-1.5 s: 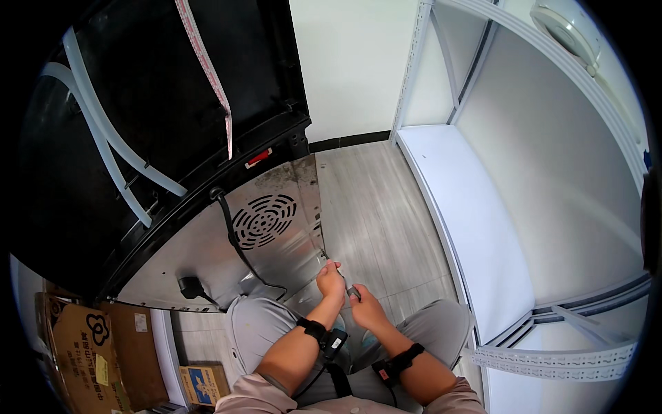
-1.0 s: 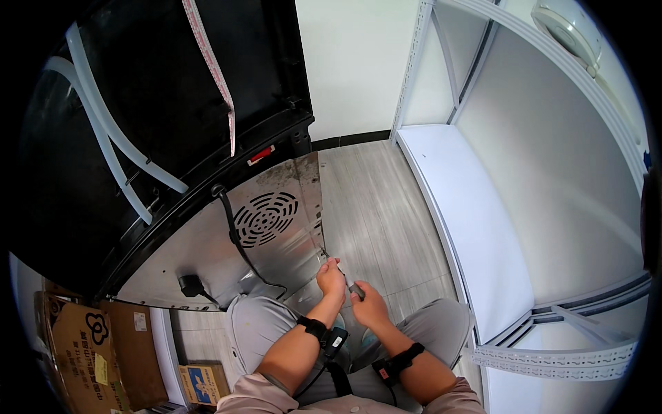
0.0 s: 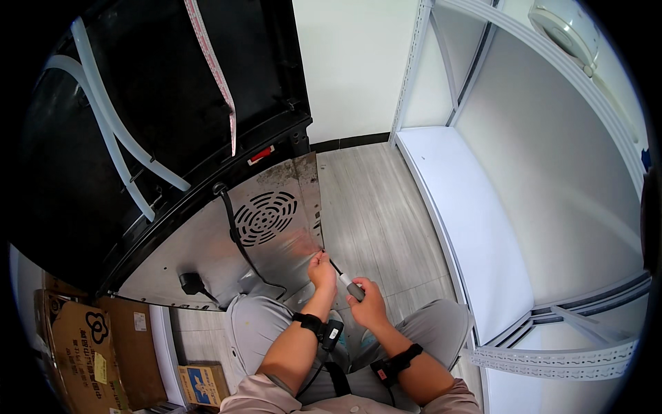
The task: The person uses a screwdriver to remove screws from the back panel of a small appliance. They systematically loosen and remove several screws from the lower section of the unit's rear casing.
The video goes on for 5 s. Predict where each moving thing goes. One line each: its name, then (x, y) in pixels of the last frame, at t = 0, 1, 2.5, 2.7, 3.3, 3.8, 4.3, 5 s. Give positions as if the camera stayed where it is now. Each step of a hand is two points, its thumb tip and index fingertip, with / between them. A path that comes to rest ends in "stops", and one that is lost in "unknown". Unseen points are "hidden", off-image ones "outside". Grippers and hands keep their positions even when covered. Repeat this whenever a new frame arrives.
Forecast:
left hand: (323, 253)/(323, 251) (323, 251)/(325, 252) (326, 252)/(333, 258) (328, 253)/(335, 261) stops
right hand: (349, 298)/(356, 282) (350, 296)/(355, 282) (347, 300)/(355, 297) stops

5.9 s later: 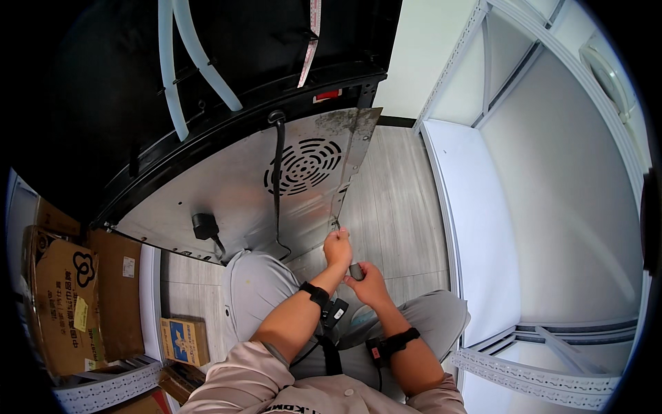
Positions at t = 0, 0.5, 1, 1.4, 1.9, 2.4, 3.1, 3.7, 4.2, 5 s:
left hand: (343, 228)/(344, 237) (335, 216)/(335, 222) (335, 216)/(337, 220) (337, 217)/(339, 219) (336, 218)/(340, 220) (336, 223)/(342, 224) (341, 237)/(347, 239) (329, 239)/(337, 240) (328, 231)/(336, 236) (330, 227)/(331, 228)

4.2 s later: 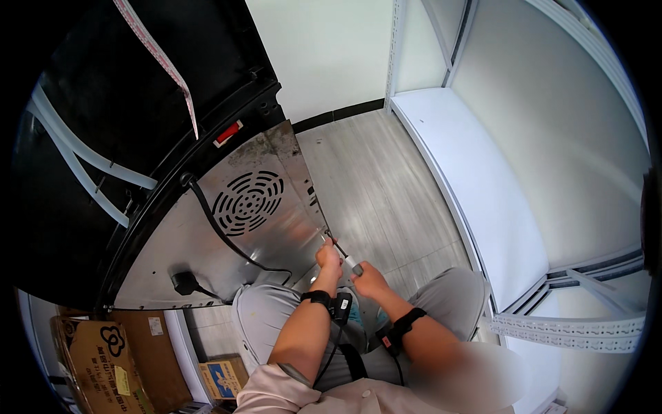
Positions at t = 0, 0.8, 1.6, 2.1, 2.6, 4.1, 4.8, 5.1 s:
left hand: (327, 239)/(336, 241) (326, 234)/(329, 235) (327, 232)/(328, 232) (326, 232)/(329, 231) (327, 233)/(330, 232) (327, 233)/(325, 235) stops

